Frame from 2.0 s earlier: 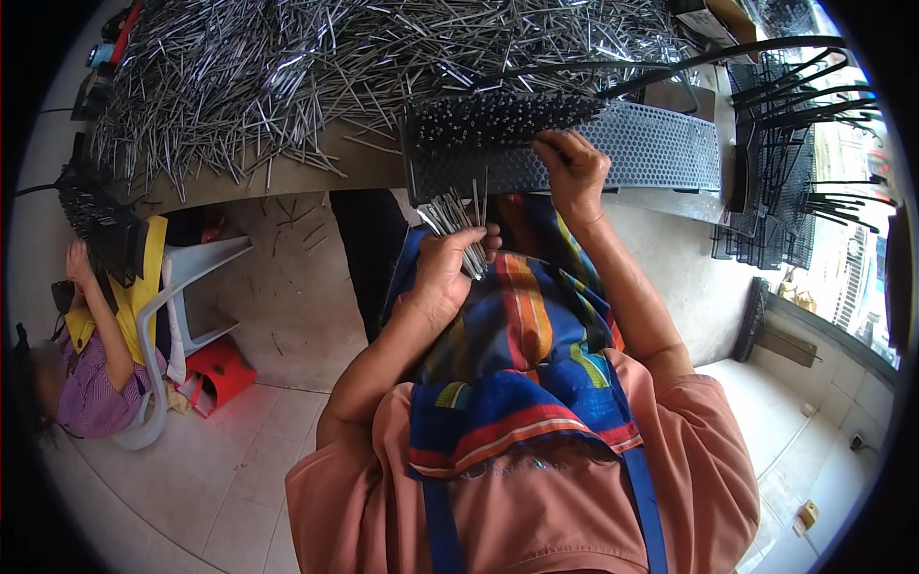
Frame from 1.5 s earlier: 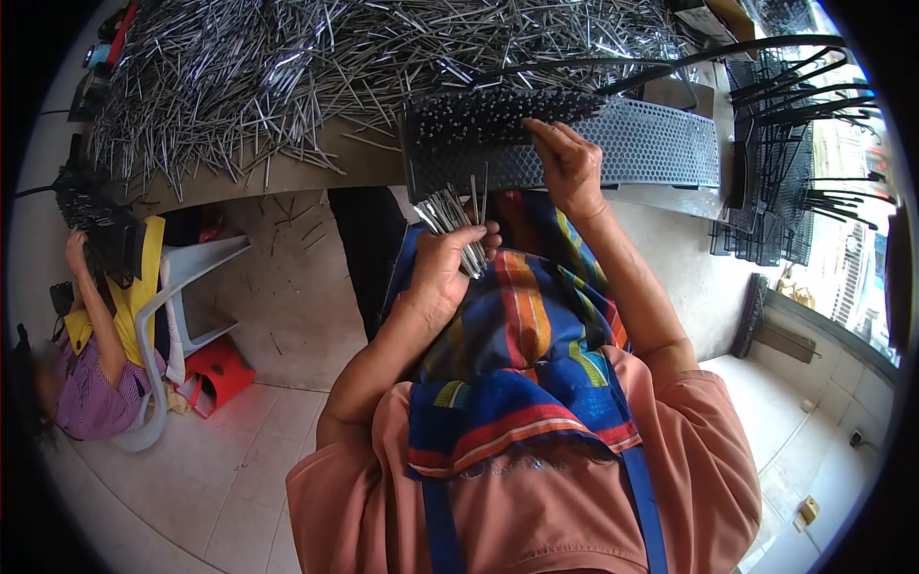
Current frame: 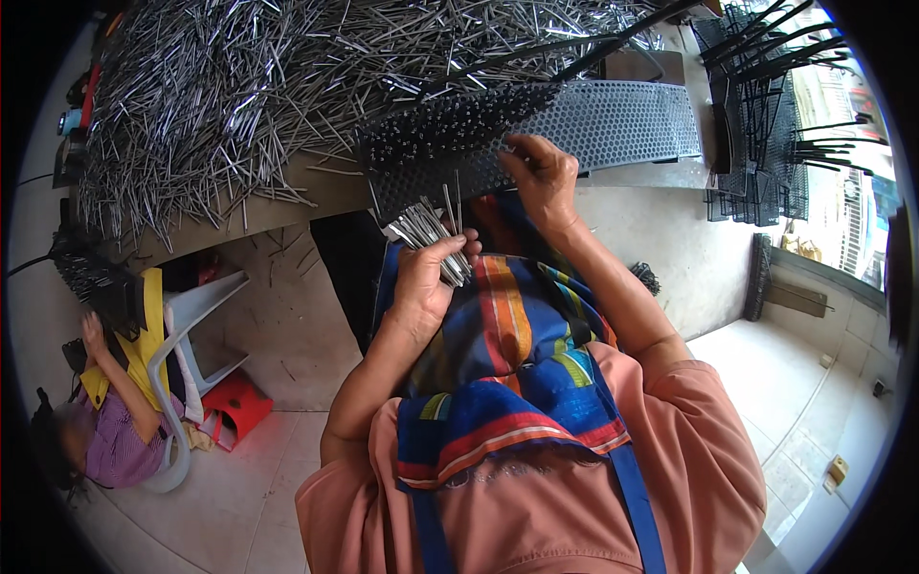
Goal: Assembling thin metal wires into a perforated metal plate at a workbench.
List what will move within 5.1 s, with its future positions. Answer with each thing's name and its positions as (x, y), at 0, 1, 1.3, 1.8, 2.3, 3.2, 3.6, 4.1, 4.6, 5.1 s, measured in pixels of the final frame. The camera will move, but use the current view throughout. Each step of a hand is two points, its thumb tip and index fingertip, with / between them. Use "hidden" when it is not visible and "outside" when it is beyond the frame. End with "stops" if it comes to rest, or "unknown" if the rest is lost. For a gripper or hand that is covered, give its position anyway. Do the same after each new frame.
bundle of thin metal wires: (431, 237) (435, 236) (435, 239) (405, 245) (405, 248) (401, 246) (406, 244) (406, 242) (412, 244) (419, 240)
left hand: (461, 239)/(453, 220) (461, 239)/(456, 222) (463, 242)/(459, 220) (430, 245)/(427, 232) (432, 248)/(430, 233) (428, 242)/(426, 228) (431, 243)/(431, 225) (430, 237)/(429, 226) (440, 243)/(438, 227) (442, 242)/(442, 225)
right hand: (505, 156)/(512, 143) (487, 142)/(492, 134) (453, 204)/(455, 204) (406, 173)/(403, 165) (389, 174)/(385, 163) (424, 184)/(424, 178) (415, 170)/(414, 161) (407, 168)/(403, 161) (434, 216)/(437, 212) (447, 155)/(444, 146)

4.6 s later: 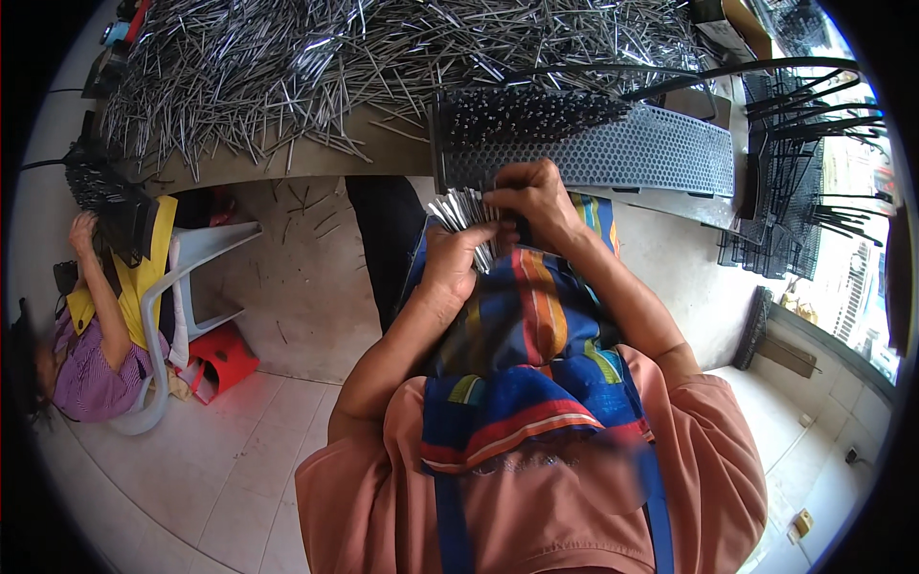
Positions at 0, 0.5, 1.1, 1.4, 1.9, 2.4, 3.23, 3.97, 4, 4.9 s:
bundle of thin metal wires: (467, 218) (473, 216) (471, 216) (473, 214) (467, 215) (476, 218) (476, 220) (468, 219) (468, 218) (488, 215)
left hand: (495, 223)/(496, 207) (496, 223)/(498, 207) (497, 222)/(499, 210) (498, 220)/(499, 204) (494, 211)/(495, 203) (505, 221)/(504, 207) (504, 227)/(504, 215) (501, 230)/(500, 210) (502, 231)/(499, 210) (516, 224)/(518, 208)
right hand: (494, 196)/(496, 193) (526, 140)/(526, 130) (507, 149)/(508, 139) (510, 158)/(512, 152) (530, 151)/(534, 155) (509, 198)/(513, 201) (537, 140)/(541, 133) (521, 149)/(526, 141) (521, 148)/(527, 140) (517, 195)/(521, 196)

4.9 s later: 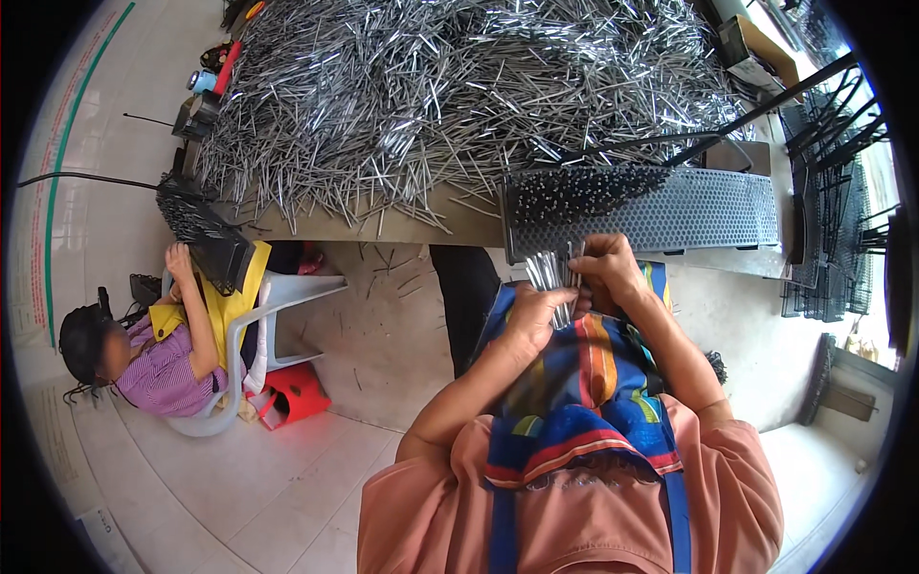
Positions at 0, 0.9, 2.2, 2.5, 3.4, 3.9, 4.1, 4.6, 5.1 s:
bundle of thin metal wires: (550, 280) (549, 281) (553, 278) (554, 274) (562, 274) (561, 274) (557, 274) (532, 279) (518, 287)
left hand: (574, 287)/(575, 273) (568, 284)/(570, 277) (572, 286)/(574, 272) (573, 284)/(574, 271) (580, 280)/(583, 270) (580, 283)/(582, 273) (577, 283)/(577, 271) (557, 282)/(558, 272) (538, 292)/(539, 280)
right hand: (573, 261)/(577, 262) (600, 215)/(602, 209) (588, 215)/(591, 206) (595, 218)/(594, 205) (621, 210)/(625, 206) (609, 219)/(611, 211) (609, 216)/(612, 208) (572, 247)/(575, 250) (534, 227)/(535, 220)

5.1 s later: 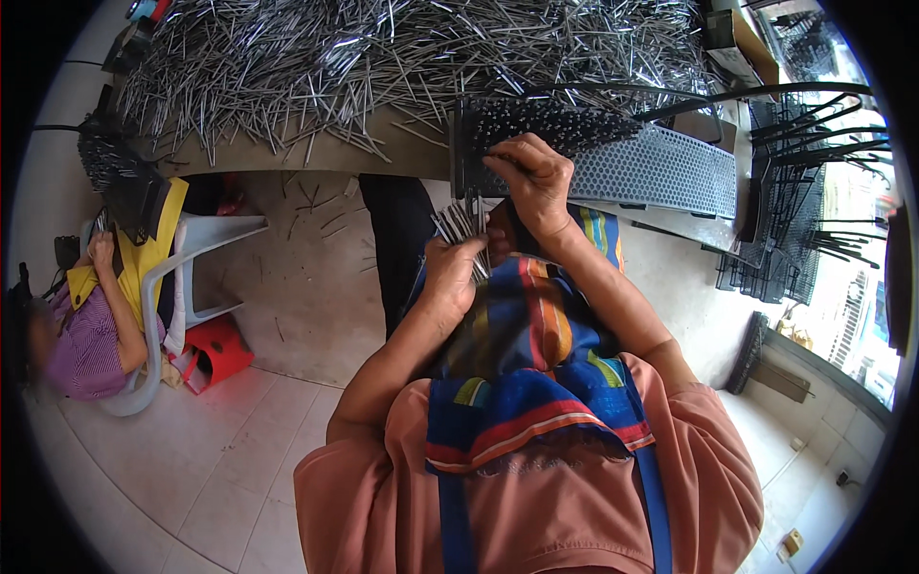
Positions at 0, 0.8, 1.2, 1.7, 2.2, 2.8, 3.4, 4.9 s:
bundle of thin metal wires: (465, 228) (467, 228) (466, 227) (475, 236) (480, 226) (481, 224) (489, 230) (490, 228)
left hand: (487, 234)/(489, 221) (487, 233)/(490, 216) (490, 227)/(493, 211) (496, 248)/(499, 236) (503, 236)/(505, 221) (501, 232)/(504, 220) (509, 240)/(516, 230) (511, 239)/(513, 222)
right hand: (493, 161)/(495, 153) (480, 172)/(487, 160) (491, 192)/(497, 184) (530, 152)/(534, 146) (521, 160)/(524, 151) (506, 158)/(510, 152) (500, 171)/(505, 170) (552, 169)/(555, 165)

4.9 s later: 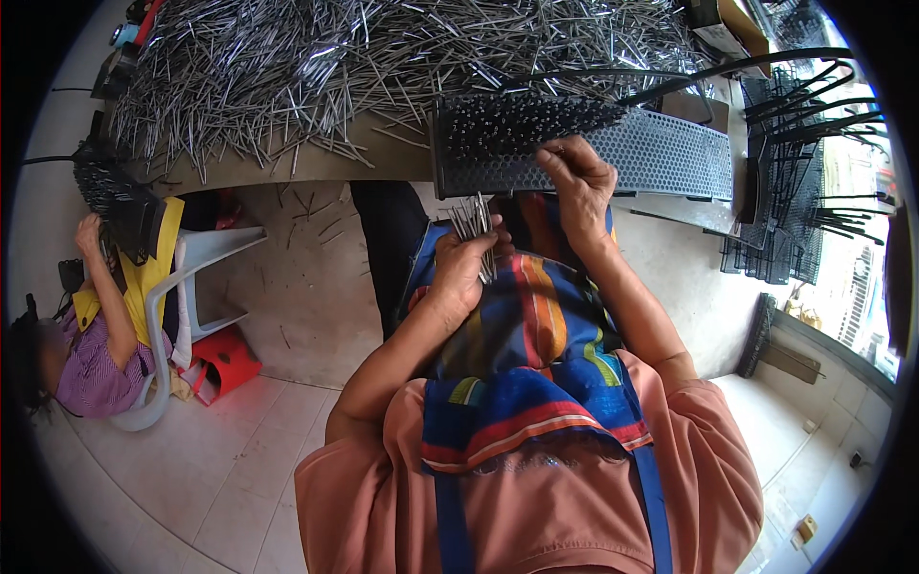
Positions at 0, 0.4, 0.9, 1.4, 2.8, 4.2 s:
bundle of thin metal wires: (475, 227) (478, 222) (480, 218) (483, 220) (490, 215) (501, 226)
left hand: (496, 236)/(498, 219) (497, 233)/(498, 215) (500, 223)/(502, 211) (505, 225)/(507, 209) (507, 223)/(508, 209) (513, 234)/(517, 219)
right hand: (531, 162)/(533, 158) (521, 158)/(521, 149) (514, 152)/(513, 142) (523, 183)/(524, 151) (528, 155)/(527, 137) (575, 150)/(577, 144)

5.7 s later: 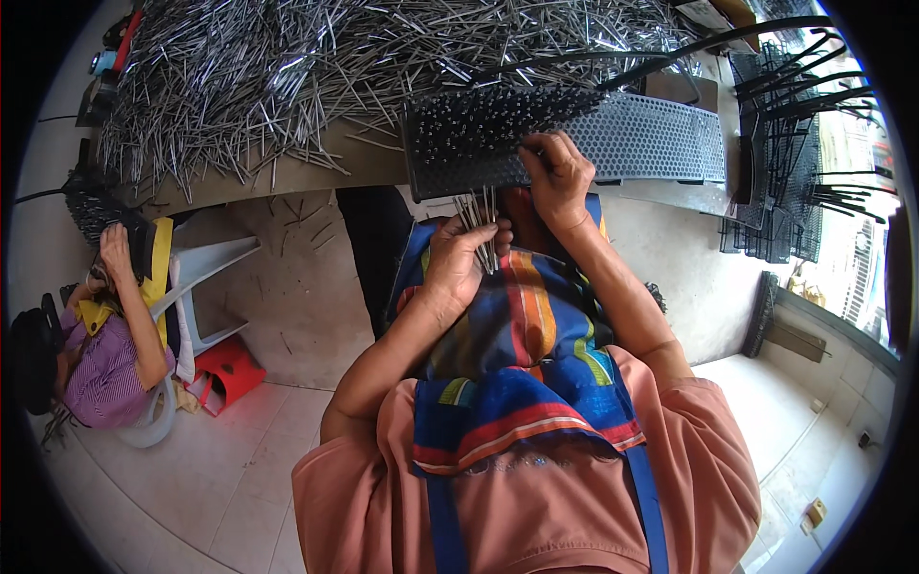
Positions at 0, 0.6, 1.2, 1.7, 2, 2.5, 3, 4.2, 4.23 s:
bundle of thin metal wires: (480, 221) (481, 221) (450, 238) (443, 236) (442, 233) stops
left hand: (493, 226)/(494, 212) (493, 227)/(494, 214) (463, 243)/(468, 231) (455, 246)/(459, 230) (454, 241)/(454, 225) (445, 234)/(448, 221) (453, 232)/(458, 219) (441, 234)/(445, 222) (441, 233)/(445, 222)
right hand: (527, 150)/(530, 141) (531, 149)/(527, 133) (488, 171)/(488, 170) (447, 162)/(446, 153) (435, 164)/(433, 155) (429, 161)/(424, 147) (457, 200)/(460, 200) (455, 160)/(454, 152) (455, 159)/(454, 151)

